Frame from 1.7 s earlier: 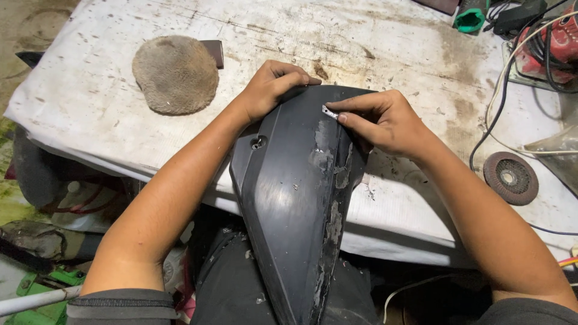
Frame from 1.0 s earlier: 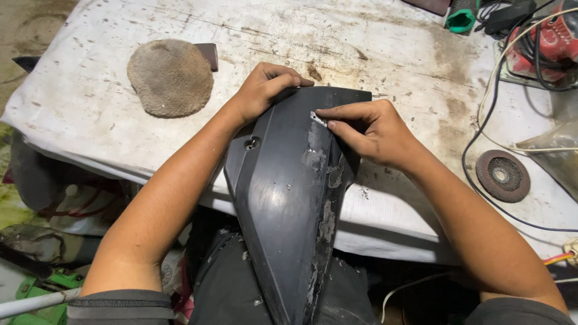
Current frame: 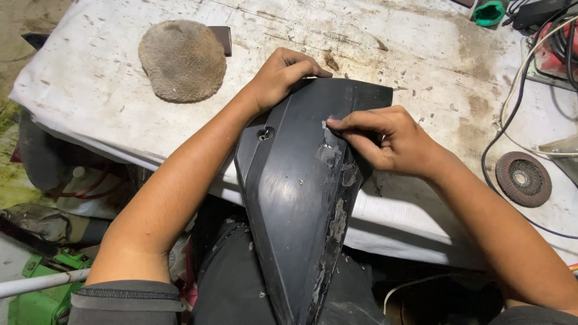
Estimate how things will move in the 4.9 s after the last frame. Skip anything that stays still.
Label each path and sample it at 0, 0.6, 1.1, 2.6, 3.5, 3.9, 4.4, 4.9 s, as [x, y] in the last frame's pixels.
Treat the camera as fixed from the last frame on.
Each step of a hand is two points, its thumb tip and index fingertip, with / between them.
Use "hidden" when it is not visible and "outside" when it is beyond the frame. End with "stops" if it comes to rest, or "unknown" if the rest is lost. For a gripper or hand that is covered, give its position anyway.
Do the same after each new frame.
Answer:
small metal cutter blade: [331, 127] [334, 108] [332, 124] [335, 108] [332, 124] [330, 126] [336, 117] [324, 158]
right hand: [345, 134]/[329, 125] [348, 113]/[332, 104] [347, 131]/[332, 121] [351, 114]/[335, 104] [349, 131]/[331, 120] [349, 134]/[330, 123] [352, 128]/[335, 114] [344, 164]/[322, 153]

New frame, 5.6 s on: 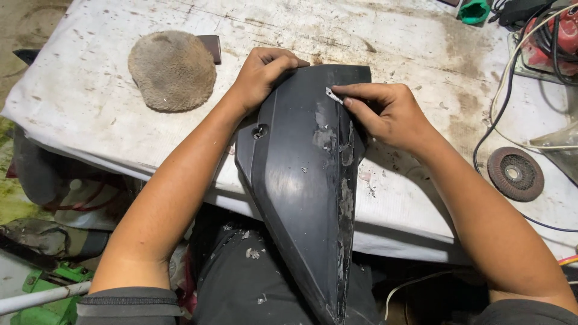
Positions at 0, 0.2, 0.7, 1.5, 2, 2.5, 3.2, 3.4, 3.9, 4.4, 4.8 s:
small metal cutter blade: [335, 97] [330, 91] [322, 105] [324, 114] [321, 112] [322, 117] [321, 125] [321, 123] [322, 107] [323, 108] [321, 112]
right hand: [347, 102]/[334, 91] [343, 96]/[330, 85] [335, 113]/[322, 105] [339, 119]/[324, 113] [335, 118]/[321, 111] [336, 121]/[321, 114] [336, 125]/[319, 121] [336, 127]/[319, 122] [338, 113]/[322, 103] [336, 113]/[320, 105] [337, 118]/[319, 109]

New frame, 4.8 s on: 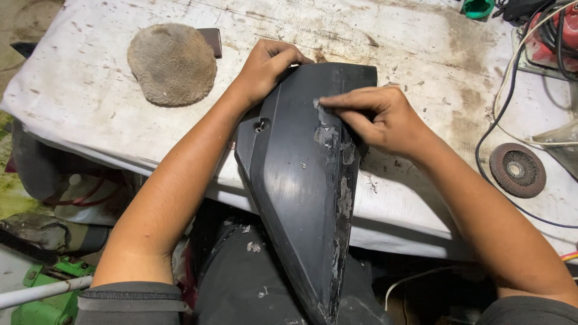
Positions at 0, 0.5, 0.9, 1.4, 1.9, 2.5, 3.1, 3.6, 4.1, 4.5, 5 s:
small metal cutter blade: [323, 107] [321, 115] [322, 105] [321, 121] [324, 106] [327, 103] [326, 101] [326, 109] [324, 112] [323, 107] [320, 117]
right hand: [339, 113]/[321, 103] [335, 118]/[319, 111] [336, 110]/[321, 102] [336, 124]/[320, 117] [339, 112]/[323, 102] [343, 112]/[325, 100] [342, 107]/[325, 97] [343, 113]/[324, 108] [339, 118]/[321, 112] [336, 112]/[319, 105] [336, 121]/[319, 112]

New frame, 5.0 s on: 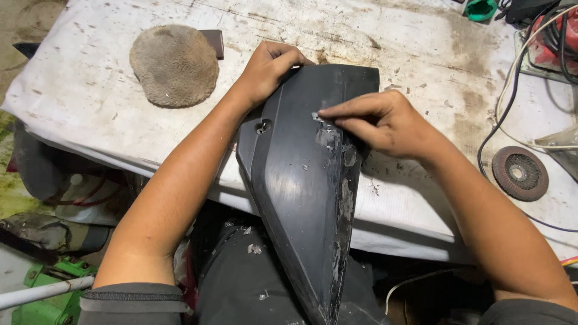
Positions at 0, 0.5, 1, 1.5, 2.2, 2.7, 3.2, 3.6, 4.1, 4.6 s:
small metal cutter blade: [322, 119] [329, 123] [330, 117] [329, 114] [319, 127] [320, 122] [320, 129] [325, 121] [331, 123] [370, 59]
left hand: [302, 53]/[310, 72] [301, 53]/[308, 72] [303, 54]/[311, 72] [302, 53]/[309, 68] [301, 55]/[309, 72] [300, 54]/[308, 69] [301, 55]/[307, 69] [301, 54]/[310, 69] [301, 54]/[308, 71] [315, 57]/[317, 48]
right hand: [338, 123]/[321, 115] [345, 130]/[328, 124] [346, 127]/[330, 115] [345, 120]/[327, 110] [337, 133]/[319, 125] [337, 130]/[317, 119] [337, 137]/[320, 125] [341, 128]/[325, 117] [353, 130]/[336, 120] [380, 82]/[373, 45]

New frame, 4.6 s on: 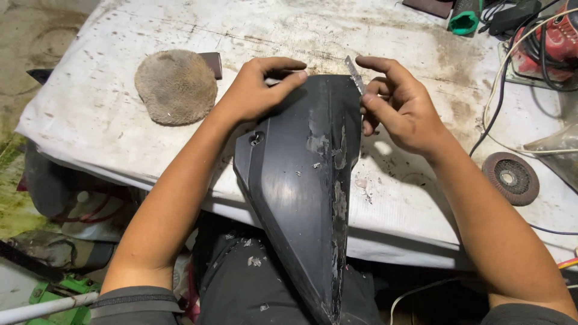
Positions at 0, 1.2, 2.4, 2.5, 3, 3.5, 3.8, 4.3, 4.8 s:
small metal cutter blade: [356, 76] [331, 111] [319, 124] [321, 124] [322, 129] [327, 120] [333, 126] [330, 131] [326, 136]
left hand: [305, 75]/[307, 66] [312, 113]/[306, 104] [306, 147]/[312, 110] [303, 147]/[313, 116] [303, 145]/[312, 122] [308, 150]/[316, 116] [310, 156]/[319, 113] [310, 157]/[319, 126] [314, 158]/[316, 134]
right hand: [366, 97]/[358, 63] [347, 126]/[343, 121] [331, 127]/[317, 116] [332, 129]/[317, 118] [335, 129]/[318, 118] [342, 133]/[322, 120] [344, 132]/[328, 121] [342, 132]/[330, 126] [339, 142]/[326, 133]

